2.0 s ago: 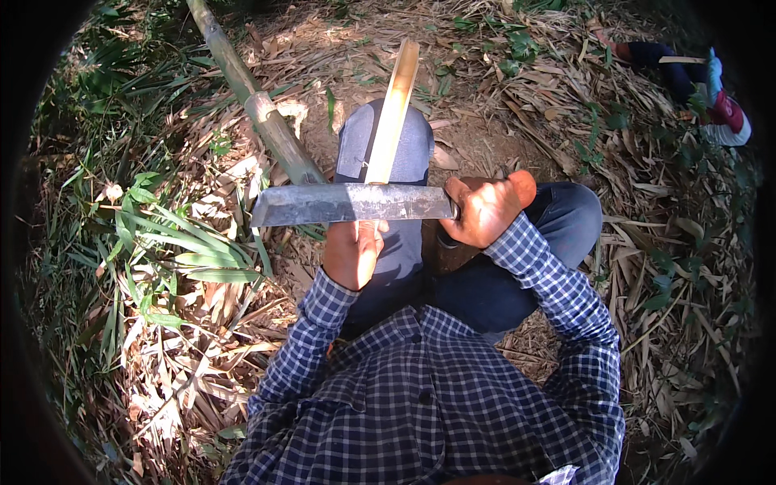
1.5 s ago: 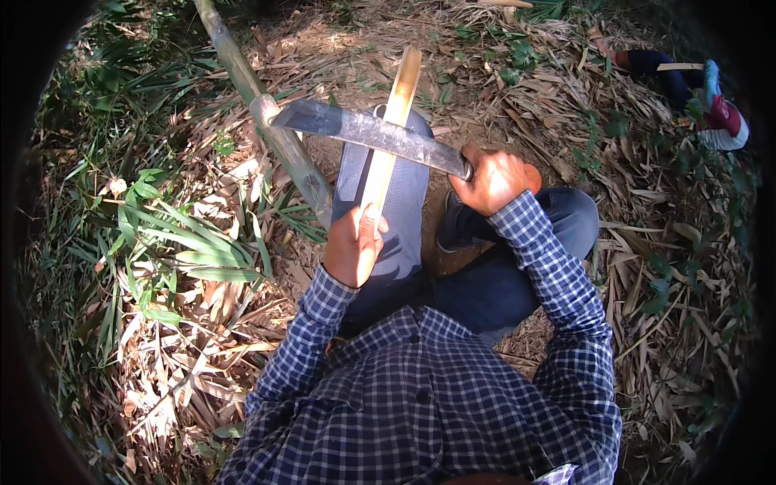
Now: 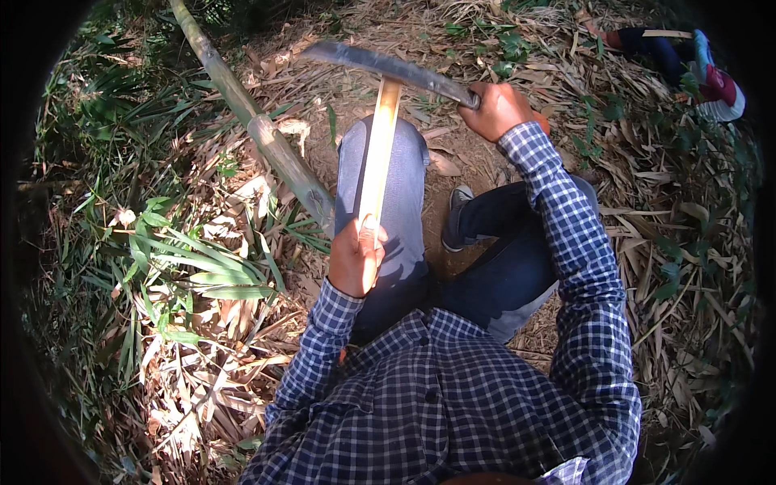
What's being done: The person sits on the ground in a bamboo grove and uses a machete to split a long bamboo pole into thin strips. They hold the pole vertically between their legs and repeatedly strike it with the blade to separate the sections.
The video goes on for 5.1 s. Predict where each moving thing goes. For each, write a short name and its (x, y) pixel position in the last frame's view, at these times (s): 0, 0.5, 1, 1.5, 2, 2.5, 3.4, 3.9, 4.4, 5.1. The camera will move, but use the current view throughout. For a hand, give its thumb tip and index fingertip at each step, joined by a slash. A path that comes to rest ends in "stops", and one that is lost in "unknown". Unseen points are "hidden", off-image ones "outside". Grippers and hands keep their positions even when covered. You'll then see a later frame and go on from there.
machete with orange handle: (424, 80) (387, 188) (401, 157) (402, 165) (436, 87) (400, 157) (404, 157) (402, 136) (425, 96) (421, 105)
split bamboo strip: (378, 160) (374, 144) (375, 134) (381, 149) (378, 161) (376, 164) (372, 166) (376, 154) (382, 154) (366, 159)
left hand: (370, 221)/(381, 239) (374, 207)/(383, 202) (372, 207)/(383, 211) (371, 231)/(382, 234) (369, 234)/(382, 241) (363, 222)/(383, 234) (359, 230)/(380, 244) (360, 232)/(380, 245) (365, 227)/(383, 240) (350, 228)/(367, 237)
right hand: (463, 107)/(473, 100) (447, 207)/(459, 191) (451, 176)/(461, 163) (460, 178)/(466, 164) (471, 124)/(479, 119) (442, 181)/(450, 164) (449, 161)/(455, 150) (451, 155)/(458, 142) (458, 130)/(467, 121) (455, 126)/(465, 119)

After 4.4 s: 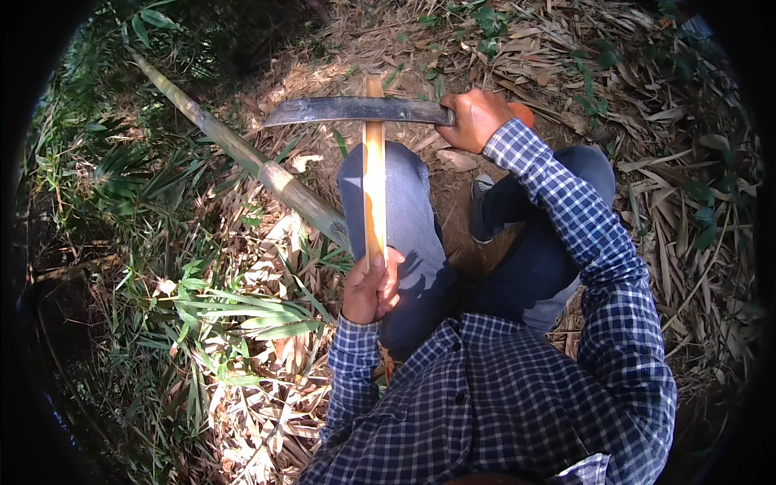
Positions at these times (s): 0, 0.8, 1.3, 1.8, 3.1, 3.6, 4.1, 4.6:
machete with orange handle: (400, 110) (400, 119) (390, 123) (379, 126) (385, 124) (374, 118) (374, 109) (356, 113)
split bamboo strip: (375, 179) (363, 188) (355, 184) (344, 184) (344, 182) (328, 160) (325, 167) (322, 174)
left hand: (376, 253)/(398, 259) (365, 255)/(384, 260) (360, 254)/(380, 259) (362, 254)/(375, 260) (354, 249)/(372, 255) (360, 225)/(375, 236) (377, 198)/(389, 215) (337, 210)/(357, 226)
right hand: (442, 133)/(450, 121) (439, 129)/(447, 118) (427, 142)/(435, 128) (418, 142)/(422, 134) (415, 146)/(422, 135) (401, 142)/(411, 126) (391, 133)/(407, 123) (385, 142)/(398, 136)

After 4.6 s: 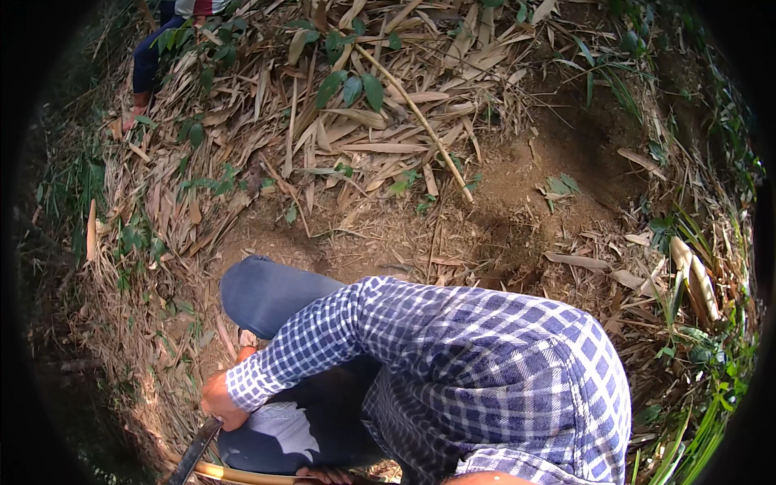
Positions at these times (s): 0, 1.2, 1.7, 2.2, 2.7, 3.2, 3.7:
machete with orange handle: (204, 438) (202, 477) (193, 453) (227, 455) (236, 457) (234, 454) (229, 441)
split bamboo strip: (252, 478) (246, 484) (235, 477) (240, 482) (247, 483) (241, 477) (233, 477)
left hand: (281, 475)/(296, 461) (288, 481)/(303, 465) (275, 476)/(285, 454) (274, 479)/(285, 456) (272, 481)/(284, 458) (268, 475)/(283, 453) (264, 473)/(281, 448)
right hand: (228, 423)/(225, 408) (261, 450)/(253, 446) (235, 421)/(225, 419) (238, 411)/(220, 405) (246, 418)/(226, 404) (242, 400)/(226, 402) (237, 387)/(224, 382)

